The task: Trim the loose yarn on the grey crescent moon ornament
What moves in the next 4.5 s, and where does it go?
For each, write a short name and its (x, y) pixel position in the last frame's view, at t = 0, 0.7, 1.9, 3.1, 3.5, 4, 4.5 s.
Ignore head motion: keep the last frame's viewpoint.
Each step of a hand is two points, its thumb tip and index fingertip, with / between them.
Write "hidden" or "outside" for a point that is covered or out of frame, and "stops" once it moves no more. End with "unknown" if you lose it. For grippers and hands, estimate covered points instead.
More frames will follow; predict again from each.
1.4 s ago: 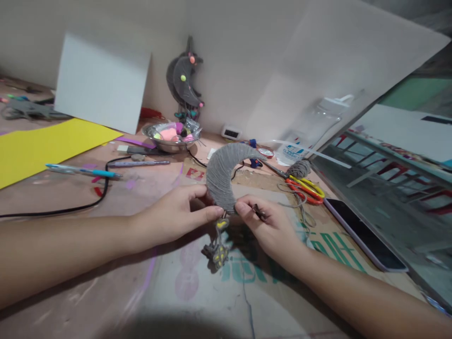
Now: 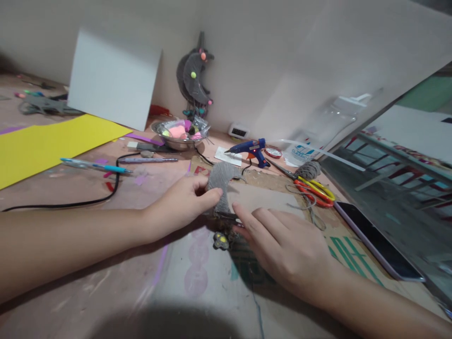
grey yarn crescent moon ornament with flower charms: (219, 182) (227, 175) (239, 192) (229, 181) (226, 177) stops
small metal thread snips: (232, 219) (264, 205) (266, 212) (256, 207) (247, 206) stops
left hand: (222, 191)/(221, 202) (228, 189)/(224, 204) (237, 222)/(245, 224) (234, 207)/(244, 197) (232, 203)/(238, 197) (231, 202)/(237, 198) (233, 207)/(237, 201)
right hand: (244, 233)/(235, 209) (247, 208)/(248, 200) (245, 209)/(255, 223) (259, 214)/(250, 194) (257, 210)/(251, 199) (257, 208)/(250, 199) (255, 211)/(249, 203)

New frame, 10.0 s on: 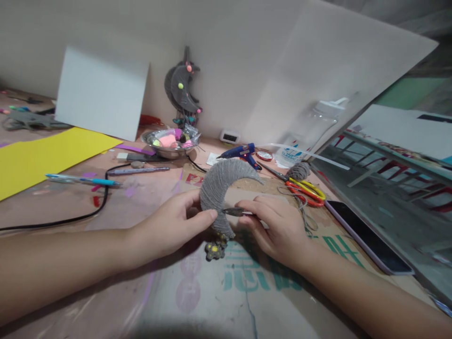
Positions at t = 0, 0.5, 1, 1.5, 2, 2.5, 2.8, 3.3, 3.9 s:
grey yarn crescent moon ornament with flower charms: (215, 185) (215, 186) (215, 183) (216, 185) (214, 182) (212, 183) (213, 186) (211, 187) (205, 181)
small metal thread snips: (236, 212) (236, 213) (235, 213) (233, 214) (253, 205) (249, 224) (249, 226) (246, 226) (254, 220)
left hand: (221, 213)/(231, 206) (220, 213)/(231, 202) (220, 210)/(229, 204) (220, 212)/(229, 203) (222, 208)/(230, 203) (221, 202)/(212, 220) (221, 202)/(214, 220) (224, 215)/(220, 225) (215, 201)/(208, 215)
right hand: (244, 218)/(239, 210) (243, 217)/(239, 210) (244, 221)/(237, 211) (241, 221)/(235, 213) (247, 212)/(244, 199) (233, 225)/(236, 231) (237, 227)/(233, 232) (229, 228)/(233, 235) (247, 220)/(236, 204)

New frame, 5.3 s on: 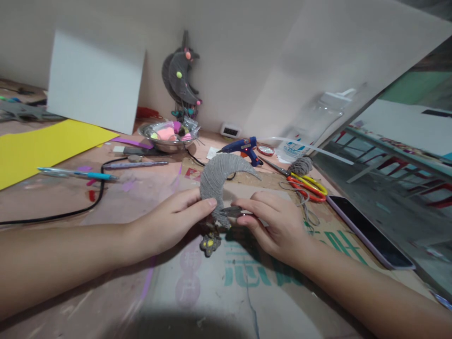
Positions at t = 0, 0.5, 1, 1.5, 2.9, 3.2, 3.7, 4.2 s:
grey yarn crescent moon ornament with flower charms: (213, 179) (213, 178) (216, 178) (215, 181) (205, 174) stops
small metal thread snips: (234, 212) (240, 203) (248, 218) (248, 219) (236, 218) (235, 215) stops
left hand: (220, 201)/(220, 216) (222, 203)/(227, 214) (223, 218)/(232, 219) (220, 198)/(217, 215) (217, 197)/(211, 212) stops
right hand: (240, 218)/(234, 207) (248, 211)/(239, 203) (232, 222)/(237, 229) (233, 224)/(230, 224) (244, 224)/(235, 210) (242, 220)/(235, 207) stops

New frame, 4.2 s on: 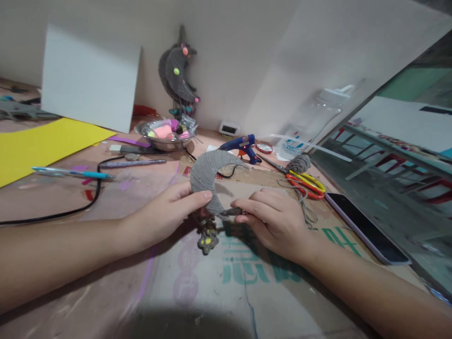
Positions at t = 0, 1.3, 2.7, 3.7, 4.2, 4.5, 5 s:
grey yarn crescent moon ornament with flower charms: (203, 174) (204, 173) (210, 173) (225, 183) (225, 188) (225, 185) (223, 182)
small metal thread snips: (232, 212) (231, 214) (249, 214) stops
left hand: (214, 194)/(206, 211) (216, 195)/(206, 214) (217, 195)/(212, 210) (221, 197)/(220, 213) (219, 202)/(218, 218) (221, 199)/(219, 214) (224, 218)/(227, 220)
right hand: (239, 217)/(233, 206) (238, 219)/(232, 207) (235, 219)/(227, 221) (231, 217)/(239, 226) (233, 220)/(237, 229) (232, 217)/(239, 226) (232, 217)/(237, 225)

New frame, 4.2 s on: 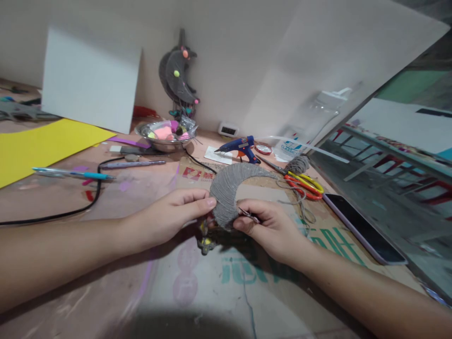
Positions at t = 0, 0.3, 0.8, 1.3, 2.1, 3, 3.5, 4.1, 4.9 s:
grey yarn crescent moon ornament with flower charms: (225, 189) (224, 186) (222, 183) (215, 180) (212, 175) (216, 181) stops
small metal thread snips: (249, 216) (249, 215) (248, 216) (251, 208) (228, 212) (225, 216) (227, 214) stops
left hand: (219, 202)/(218, 218) (220, 199)/(218, 215) (223, 218)/(227, 220) (216, 196)/(214, 212) (211, 194)/(215, 207) (214, 196)/(213, 211) (212, 193)/(212, 207) (212, 195)/(206, 212) (212, 193)/(207, 210)
right hand: (232, 220)/(236, 229) (231, 217)/(238, 226) (231, 218)/(236, 225) (237, 214)/(235, 201) (238, 216)/(233, 207) (237, 221)/(232, 210) (237, 217)/(232, 206) stops

